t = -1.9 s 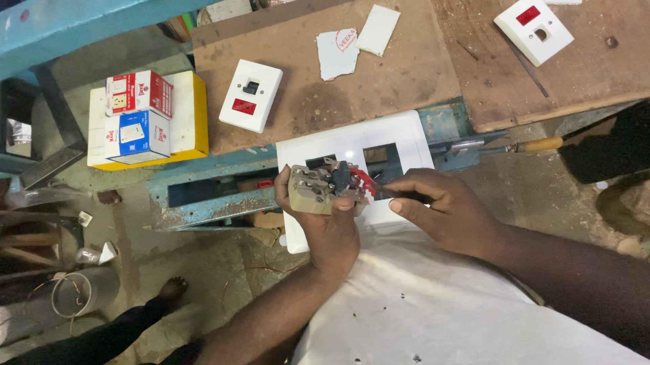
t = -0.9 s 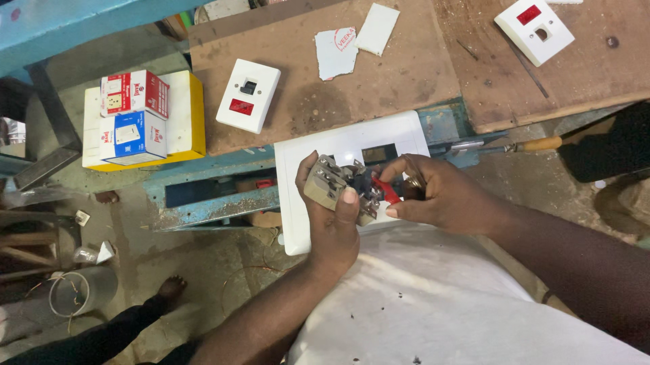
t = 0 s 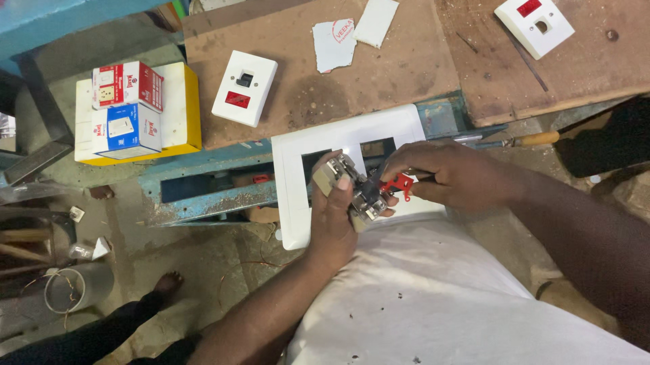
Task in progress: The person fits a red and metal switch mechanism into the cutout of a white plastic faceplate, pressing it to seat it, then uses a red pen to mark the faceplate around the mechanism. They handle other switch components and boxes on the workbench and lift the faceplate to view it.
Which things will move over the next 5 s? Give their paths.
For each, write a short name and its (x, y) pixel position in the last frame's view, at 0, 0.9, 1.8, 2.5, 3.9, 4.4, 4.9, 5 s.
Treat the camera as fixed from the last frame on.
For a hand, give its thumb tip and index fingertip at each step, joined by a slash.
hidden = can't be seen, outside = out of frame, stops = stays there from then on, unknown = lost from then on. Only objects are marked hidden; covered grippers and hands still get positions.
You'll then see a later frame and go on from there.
grey and metal switch mechanism: (350, 189) (354, 189) (358, 190) (363, 189) (371, 184) (385, 168) stops
small red plastic clip: (398, 186) (396, 182) (390, 191) (389, 169) (425, 56) stops
flat metal blade tool: (425, 177) hidden (410, 222) (408, 196) (496, 75) stops
left hand: (340, 180)/(344, 156) (327, 167)/(365, 169) (345, 167)/(360, 170) (338, 161)/(368, 174) (352, 167)/(364, 156) (343, 158)/(353, 150) (360, 169)/(336, 146) (359, 163)/(334, 149)
right hand: (413, 194)/(384, 177) (406, 192)/(389, 169) (404, 206)/(402, 192) (401, 179)/(401, 170) (415, 168)/(406, 145) (397, 177)/(397, 163) (399, 172)/(398, 158) (395, 172)/(395, 159)

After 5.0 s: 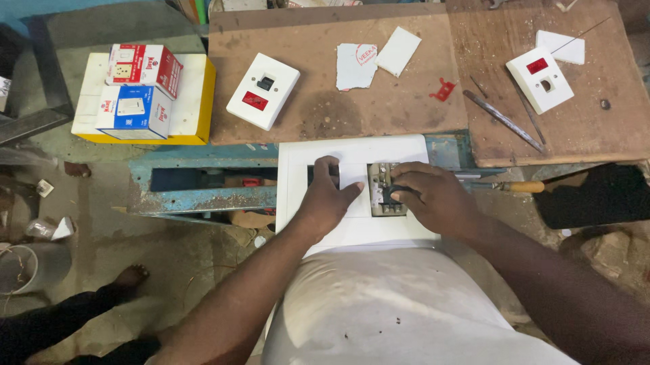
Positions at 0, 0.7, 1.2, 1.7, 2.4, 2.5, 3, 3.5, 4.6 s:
grey and metal switch mechanism: (388, 189) (383, 197) stops
left hand: (360, 183)/(336, 164) (371, 200)/(370, 188) (372, 209)/(354, 177) stops
right hand: (394, 196)/(395, 184) (388, 209)/(387, 199) (388, 210)/(386, 200) (415, 203)/(418, 184) (403, 221)/(402, 199) stops

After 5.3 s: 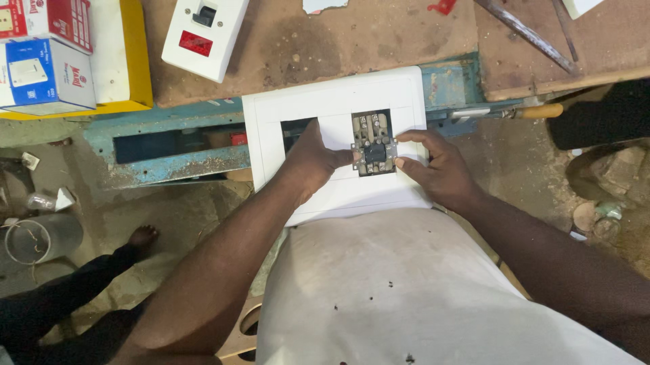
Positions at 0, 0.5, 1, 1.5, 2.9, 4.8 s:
grey and metal switch mechanism: (374, 145) (374, 145) (374, 145) (374, 145) (378, 140) (375, 121)
large white faceplate with two cutouts: (337, 144) (338, 144) (337, 144) (338, 146) (346, 146) (344, 116)
left hand: (359, 156)/(342, 123) (360, 155)/(341, 121) (359, 155)/(340, 121) (360, 156)/(341, 121) (364, 151)/(342, 110) (364, 133)/(342, 103)
right hand: (399, 163)/(398, 141) (398, 163)/(397, 142) (397, 163)/(397, 141) (401, 163)/(398, 142) (443, 188)/(438, 175) unknown

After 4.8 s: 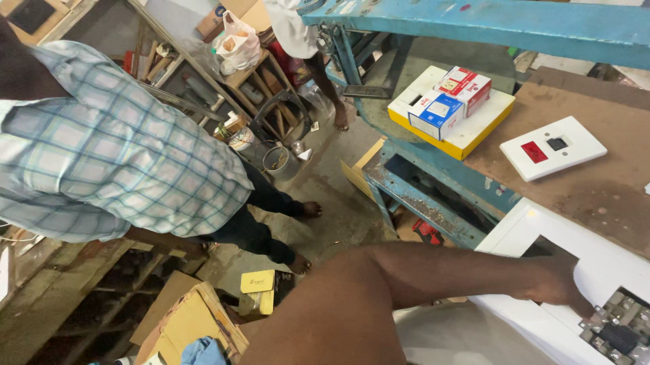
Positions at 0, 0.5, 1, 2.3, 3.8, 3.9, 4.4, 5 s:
grey and metal switch mechanism: (620, 326) (619, 326) (608, 326) (605, 329) (610, 331) stops
large white faceplate with two cutouts: (581, 289) (586, 282) (566, 300) (554, 293) (560, 297) stops
left hand: (594, 322)/(587, 278) (600, 321)/(595, 287) (578, 318)/(602, 278) (583, 324)/(579, 274) (585, 323)/(589, 278) (587, 323)/(591, 278) (589, 324)/(589, 281) (586, 325)/(588, 286)

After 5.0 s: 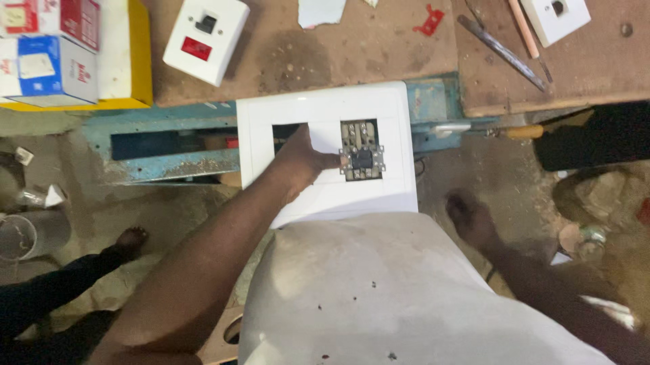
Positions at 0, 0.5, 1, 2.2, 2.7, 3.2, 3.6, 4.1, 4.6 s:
left hand: (347, 162)/(333, 129) (340, 165)/(321, 136) (342, 164)/(325, 133) (349, 158)/(335, 126) stops
right hand: (446, 207)/(445, 203) (430, 258)/(430, 257) (429, 250)/(431, 252) (396, 172)/(404, 144) (391, 171)/(394, 143) stops

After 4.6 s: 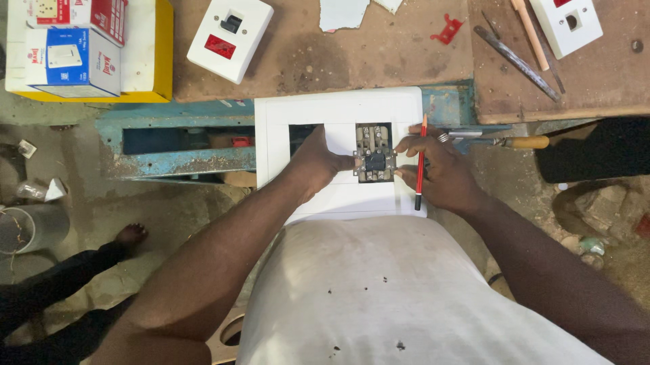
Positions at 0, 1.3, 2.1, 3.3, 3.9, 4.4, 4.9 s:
red pencil with black end: (421, 162) (385, 142) (379, 141) (378, 145) (386, 162) (379, 170) (376, 166)
left hand: (361, 163)/(348, 131) (364, 164)/(361, 133) (366, 162)/(359, 131) (366, 162)/(367, 132) (368, 163)/(354, 129) stops
right hand: (398, 175)/(408, 151) (367, 155)/(371, 154) (365, 156)/(370, 157) (366, 154)/(369, 151) (366, 176)/(367, 174) stops

